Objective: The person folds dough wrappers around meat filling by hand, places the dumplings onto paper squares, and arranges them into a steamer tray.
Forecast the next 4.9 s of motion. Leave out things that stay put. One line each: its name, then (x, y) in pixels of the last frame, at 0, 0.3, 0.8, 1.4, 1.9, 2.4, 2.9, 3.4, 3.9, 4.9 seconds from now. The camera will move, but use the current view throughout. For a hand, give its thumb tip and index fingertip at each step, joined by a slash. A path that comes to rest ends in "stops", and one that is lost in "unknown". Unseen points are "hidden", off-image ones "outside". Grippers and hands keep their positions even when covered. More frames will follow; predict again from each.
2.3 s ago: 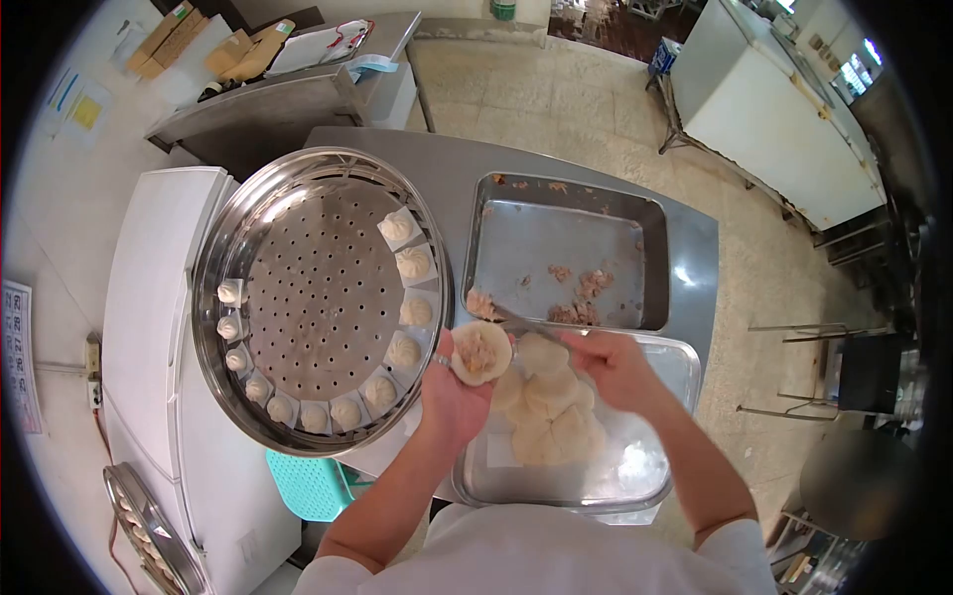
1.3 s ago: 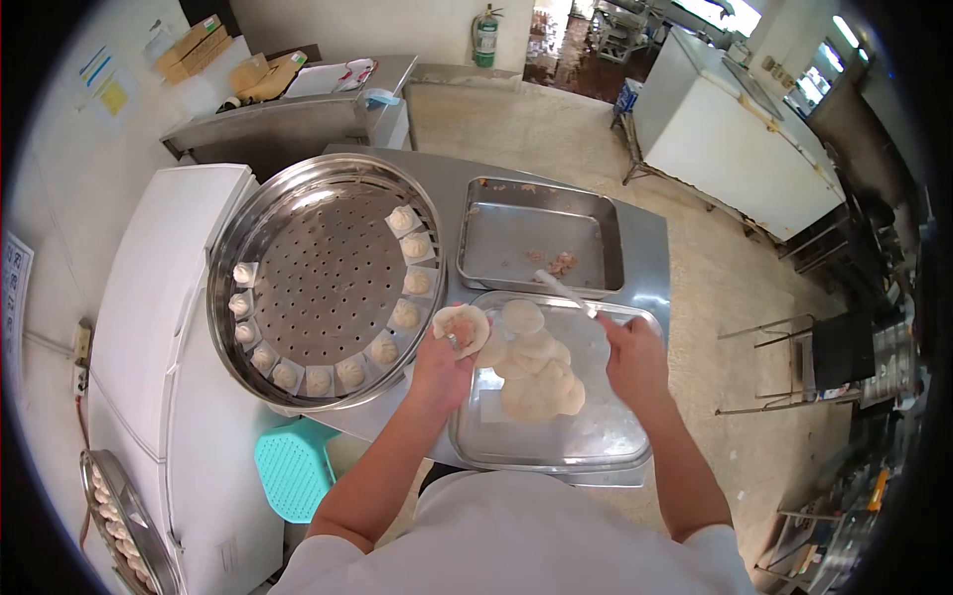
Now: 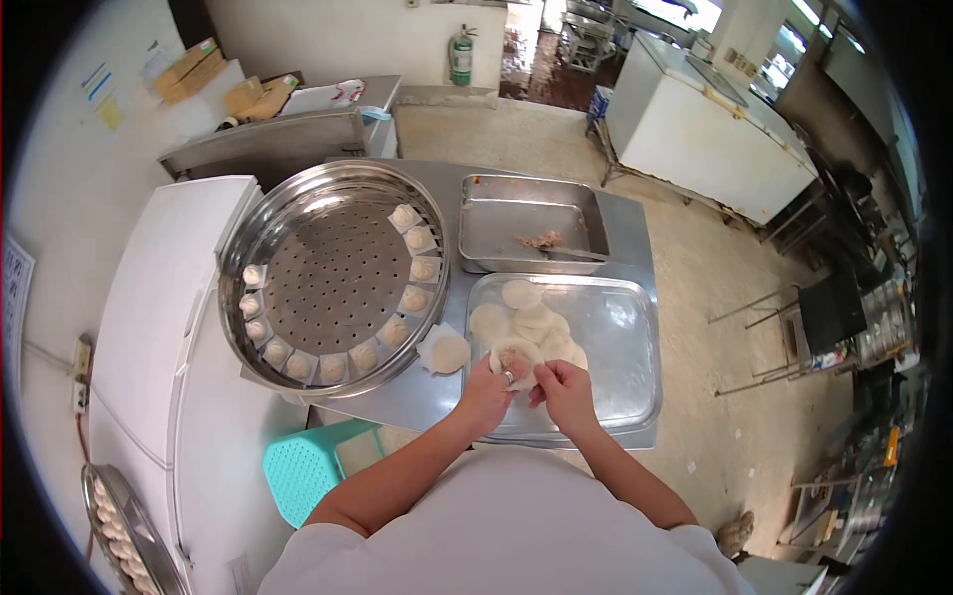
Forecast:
meat-filled dumpling: (515, 363) (552, 389) (599, 427) (574, 428) (548, 423) (537, 413) (533, 425) (550, 433) (554, 437) (552, 411)
left hand: (520, 362)/(523, 351) (560, 387)/(559, 376) (602, 420)/(599, 408) (575, 416)/(579, 407) (553, 416)/(558, 404) (539, 405)/(548, 400) (537, 421)/(536, 406) (557, 433)/(557, 423) (556, 442)/(556, 441) (553, 405)/(563, 402)
right hand: (538, 367)/(532, 376) (574, 391)/(568, 403) (625, 426)/(620, 431) (600, 426)/(597, 424) (573, 420)/(564, 413) (557, 412)/(557, 412) (560, 431)/(560, 426) (575, 434)/(575, 430) (575, 436)/(576, 434) (572, 411)/(573, 410)

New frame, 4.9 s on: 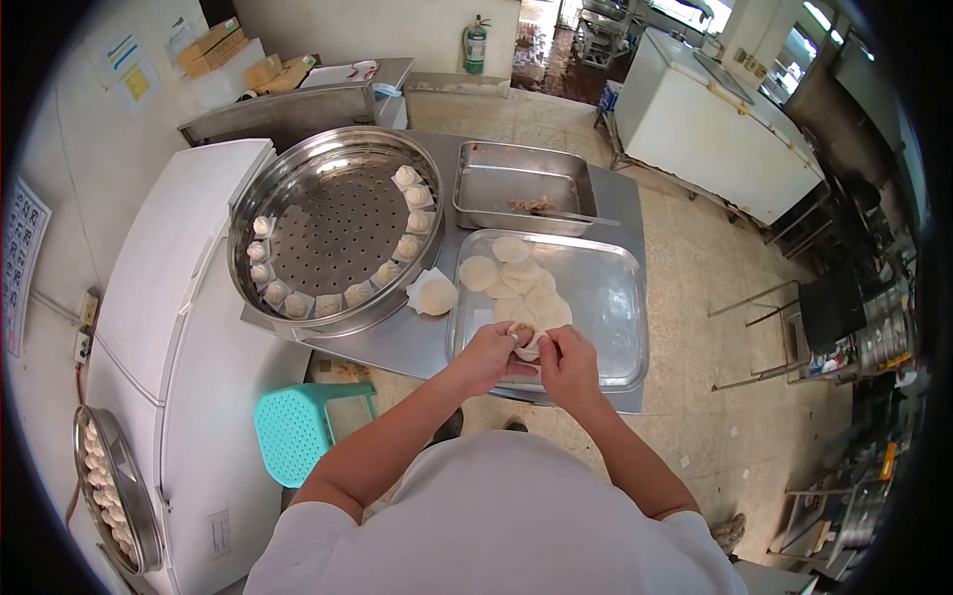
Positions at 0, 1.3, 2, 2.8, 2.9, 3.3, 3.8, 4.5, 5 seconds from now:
meat-filled dumpling: (526, 341) (525, 320) (536, 324) (517, 329) (518, 327) (518, 326) (517, 313) (497, 306) (500, 312)
left hand: (527, 336)/(538, 335) (522, 305)/(532, 310) (528, 297)/(530, 274) (502, 299)/(525, 319) (502, 301)/(522, 319) (505, 291)/(523, 321) (496, 269)/(523, 305) (465, 247)/(509, 294) (462, 251)/(513, 300)
right hand: (545, 340)/(547, 340) (544, 323)/(547, 322) (552, 327)/(555, 328) (525, 338)/(528, 332) (529, 338)/(531, 330) (532, 334)/(533, 330) (532, 316)/(529, 310) (514, 300)/(510, 296) (520, 312)/(523, 312)

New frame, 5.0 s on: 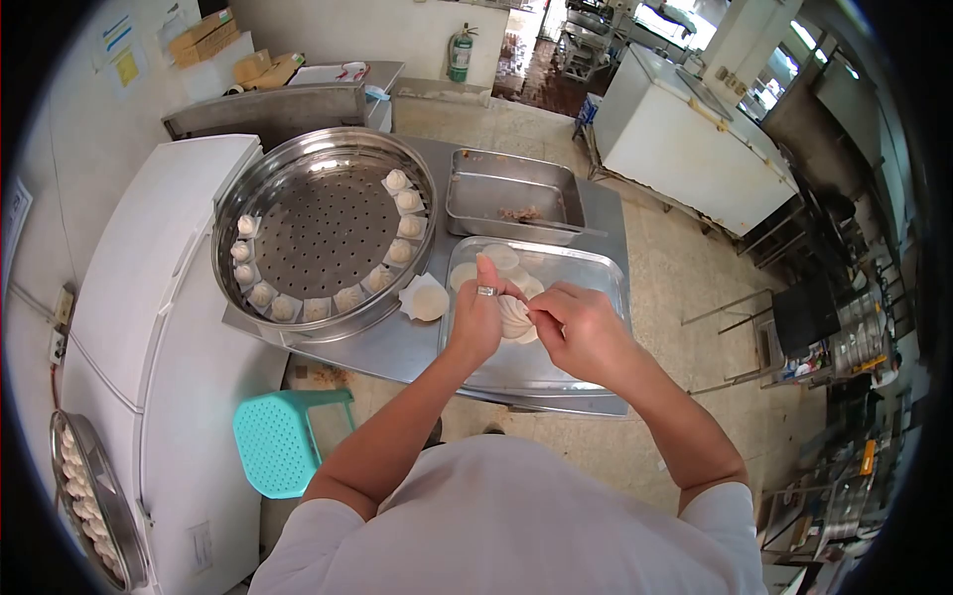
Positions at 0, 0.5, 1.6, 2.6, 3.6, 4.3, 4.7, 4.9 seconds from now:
meat-filled dumpling: (514, 315) (524, 323) (520, 343) (483, 394) (520, 350) (502, 337) (438, 307) (388, 291)
left hand: (479, 255)/(521, 304) (487, 255)/(536, 303) (511, 282)/(538, 338) (479, 345)/(493, 382) (515, 300)/(525, 344) (470, 295)/(518, 316) (419, 265)/(462, 290) (379, 252)/(416, 273)
right hand: (537, 315)/(539, 315) (549, 322)/(551, 318) (538, 339)/(535, 336) (489, 410)/(492, 381) (533, 350)/(536, 348) (508, 347)/(515, 317) (439, 319)/(440, 274) (389, 313)/(388, 260)

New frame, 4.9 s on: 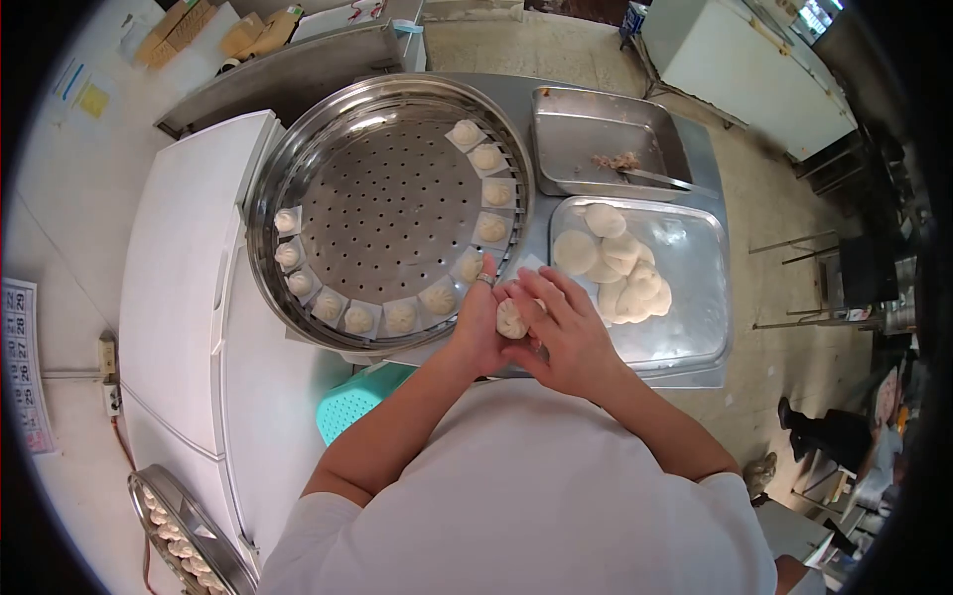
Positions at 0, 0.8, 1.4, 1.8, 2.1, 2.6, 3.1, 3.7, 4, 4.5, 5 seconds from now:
meat-filled dumpling: (511, 318) (470, 303) (489, 282) (474, 261) (475, 265) (601, 171) (568, 129) (555, 140) (556, 156) (553, 153) (562, 149)
left hand: (483, 257)/(537, 282) (449, 234)/(502, 263) (434, 237)/(500, 268) (433, 232)/(502, 260) (443, 247)/(487, 264) (446, 242)/(477, 250) (477, 285)/(485, 284) (472, 286)/(481, 286) (471, 287)/(480, 289) (488, 288)/(493, 285) (477, 289)/(485, 285)
right hand: (518, 350)/(515, 293) (470, 329)/(471, 283) (480, 291)/(480, 258) (471, 254)/(466, 240) (474, 249)/(465, 237) (593, 170)/(589, 157) (572, 132)/(568, 126) (564, 143)/(555, 141) (565, 159)/(559, 155) (563, 156)/(558, 152) (562, 155)/(560, 147)

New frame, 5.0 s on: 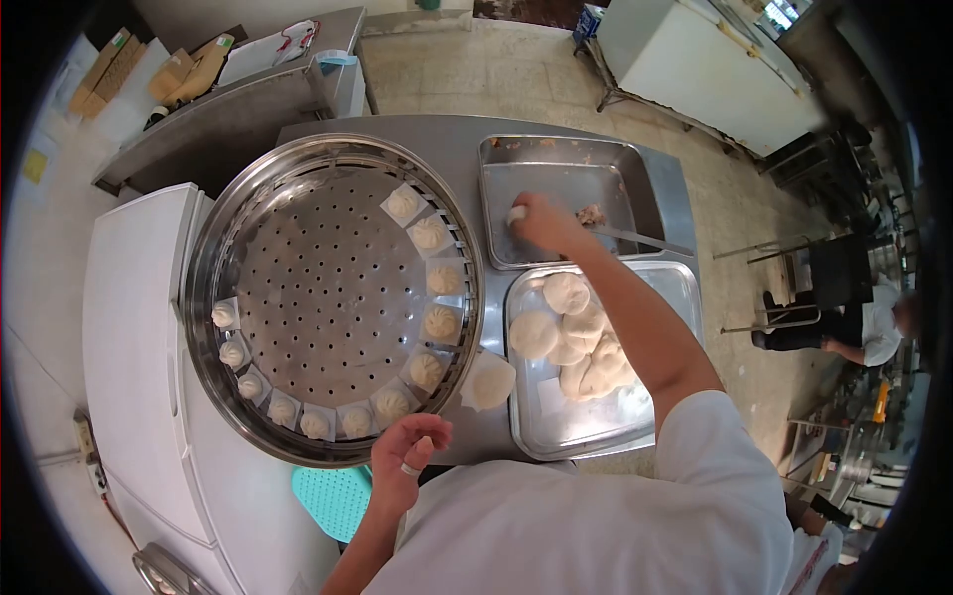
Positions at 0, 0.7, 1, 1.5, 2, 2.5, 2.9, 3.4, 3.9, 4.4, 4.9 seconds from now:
meat-filled dumpling: (517, 217) (619, 441) (619, 468) (644, 476) (660, 470) (614, 447) (602, 449) (601, 457) (611, 461) (615, 461) (616, 470)
white paper square: (552, 396) (552, 396) hidden hidden hidden (559, 417) (561, 415) (555, 405) (550, 411) hidden hidden
left hand: (428, 443)/(436, 421) (543, 443)/(539, 426) (566, 416)/(559, 385) (544, 392)/(539, 377) (549, 411)/(553, 391) (562, 423)/(557, 410) (534, 435)/(556, 399) (531, 422)/(549, 386) (532, 420)/(549, 383) (536, 418)/(558, 376) (539, 413)/(560, 380)
right hand: (516, 226)/(513, 213) (627, 439)/(612, 427) (626, 468)/(614, 453) (647, 477)/(634, 466) (660, 480)/(656, 456) (608, 454)/(611, 433) (593, 455)/(598, 437) (592, 463)/(598, 445) (603, 466)/(609, 447) (610, 469)/(620, 447) (610, 478)/(620, 457)

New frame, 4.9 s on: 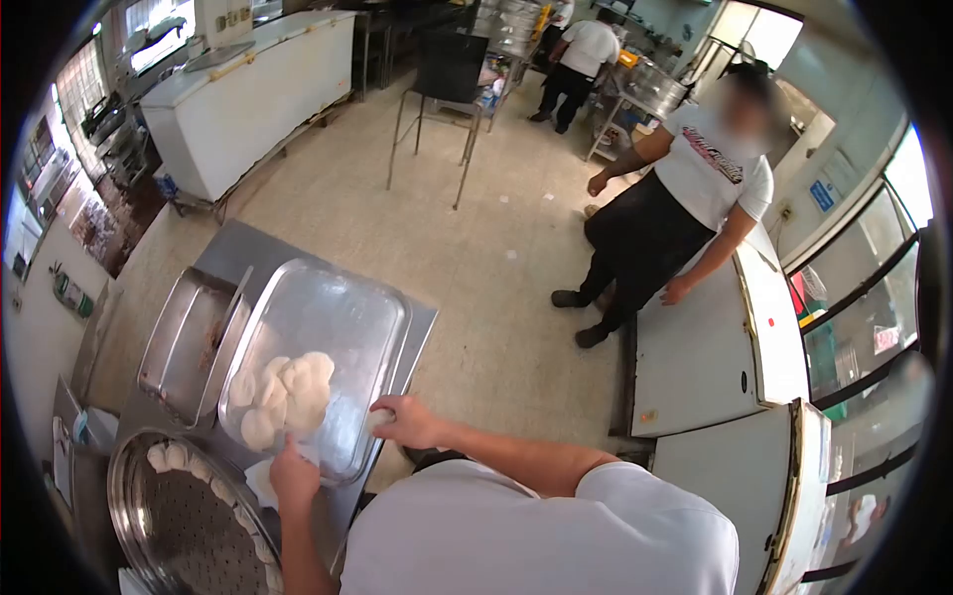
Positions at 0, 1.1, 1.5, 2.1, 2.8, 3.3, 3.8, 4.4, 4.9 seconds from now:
meat-filled dumpling: (381, 421) (339, 439) (319, 448) (322, 445) (302, 457) (279, 477) (191, 593) outside outside
white paper square: hidden (332, 458) (331, 466) (320, 464) (291, 460) (275, 478) outside outside outside
left hand: (308, 459)/(292, 429) (329, 475)/(324, 459) (329, 480)/(324, 463) (317, 484)/(303, 466) (276, 454)/(308, 445) (253, 485)/(274, 466) outside/(185, 582) outside outside
right hand: (378, 432)/(376, 410) (340, 448)/(330, 428) (334, 457)/(314, 440) (334, 451)/(317, 437) (314, 469)/(293, 444) (296, 485)/(275, 477) (198, 590)/(181, 582) outside/(172, 592) outside/(162, 594)

